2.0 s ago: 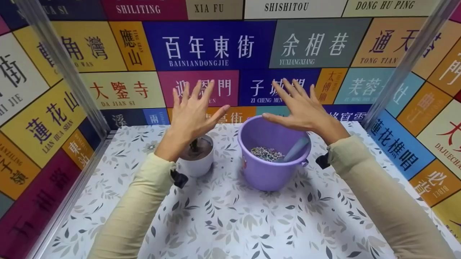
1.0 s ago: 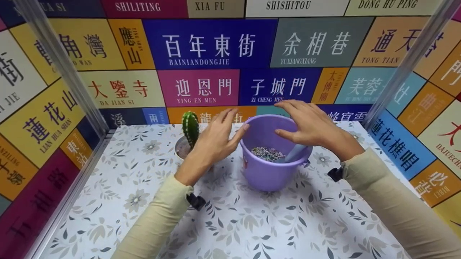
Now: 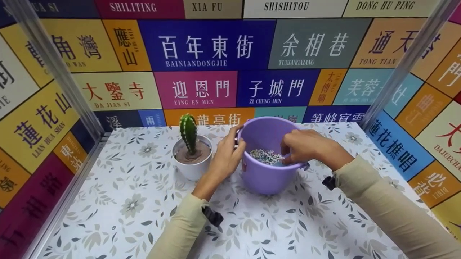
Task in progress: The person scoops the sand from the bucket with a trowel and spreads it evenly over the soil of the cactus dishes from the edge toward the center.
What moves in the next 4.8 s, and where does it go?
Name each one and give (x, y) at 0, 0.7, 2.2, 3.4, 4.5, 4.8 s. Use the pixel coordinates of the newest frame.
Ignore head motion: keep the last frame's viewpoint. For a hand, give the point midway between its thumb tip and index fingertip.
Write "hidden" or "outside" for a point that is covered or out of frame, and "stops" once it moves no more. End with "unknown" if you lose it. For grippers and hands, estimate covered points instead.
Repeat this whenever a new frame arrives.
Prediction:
light blue plastic trowel: (281, 161) (279, 160) (275, 154) (268, 156) (268, 147) (270, 145)
right hand: (288, 157) (291, 155) (290, 144) (280, 152) (280, 145) (284, 143)

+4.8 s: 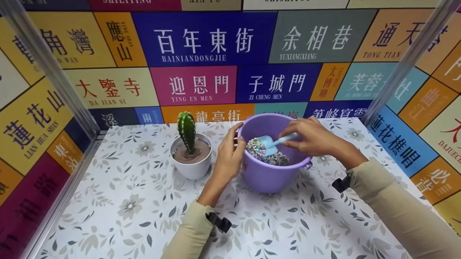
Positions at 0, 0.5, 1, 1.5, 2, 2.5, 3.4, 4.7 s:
light blue plastic trowel: (272, 144) (273, 141) (271, 135) (259, 132) (243, 132) (231, 133) (222, 133) (221, 131)
left hand: (247, 127) (247, 126) (237, 119) (199, 115) (191, 130) (195, 139) (196, 143) (194, 146)
right hand: (286, 140) (286, 138) (286, 132) (274, 128) (258, 128) (245, 129) (236, 128) (239, 122)

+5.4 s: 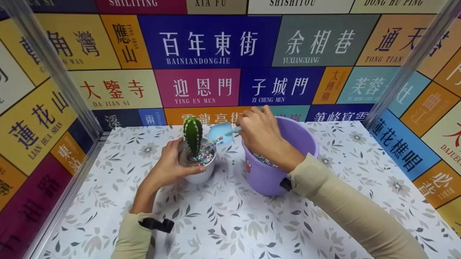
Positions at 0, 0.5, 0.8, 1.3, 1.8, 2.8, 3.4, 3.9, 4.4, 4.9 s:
light blue plastic trowel: (224, 132) (223, 133) (222, 134) (222, 134) (222, 132) (221, 128) (259, 119) (276, 135) (272, 146) (280, 151)
left hand: (198, 149) (200, 148) (199, 148) (200, 147) (200, 148) (200, 147) (189, 119) (245, 134) (258, 135) (255, 137)
right hand: (243, 125) (242, 123) (241, 122) (241, 120) (240, 122) (243, 119) (279, 119) (296, 133) (290, 138) (293, 138)

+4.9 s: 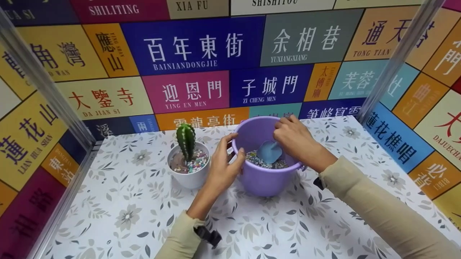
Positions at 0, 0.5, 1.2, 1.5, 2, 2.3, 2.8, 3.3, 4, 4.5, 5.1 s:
light blue plastic trowel: (272, 151) (270, 156) (268, 160) (268, 161) (265, 160) (264, 158) (266, 150) (270, 146) (269, 145) (266, 142) (260, 139)
left hand: (245, 138) (246, 138) (245, 138) (245, 138) (245, 139) (245, 138) (245, 138) (245, 138) (244, 137) (234, 130) (195, 121)
right hand: (284, 137) (284, 145) (285, 152) (283, 155) (278, 154) (276, 151) (281, 144) (285, 141) (284, 140) (282, 138) (276, 134)

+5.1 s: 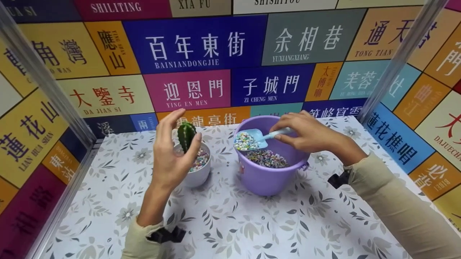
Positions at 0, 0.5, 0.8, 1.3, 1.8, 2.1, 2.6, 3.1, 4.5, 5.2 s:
light blue plastic trowel: (261, 138) (244, 139) (234, 138) (226, 137) (220, 139) (218, 139) (216, 139) stops
left hand: (197, 119) (188, 130) (185, 137) (190, 150) stops
right hand: (277, 133) (260, 133) (251, 133) (242, 132) (237, 132) (235, 132) stops

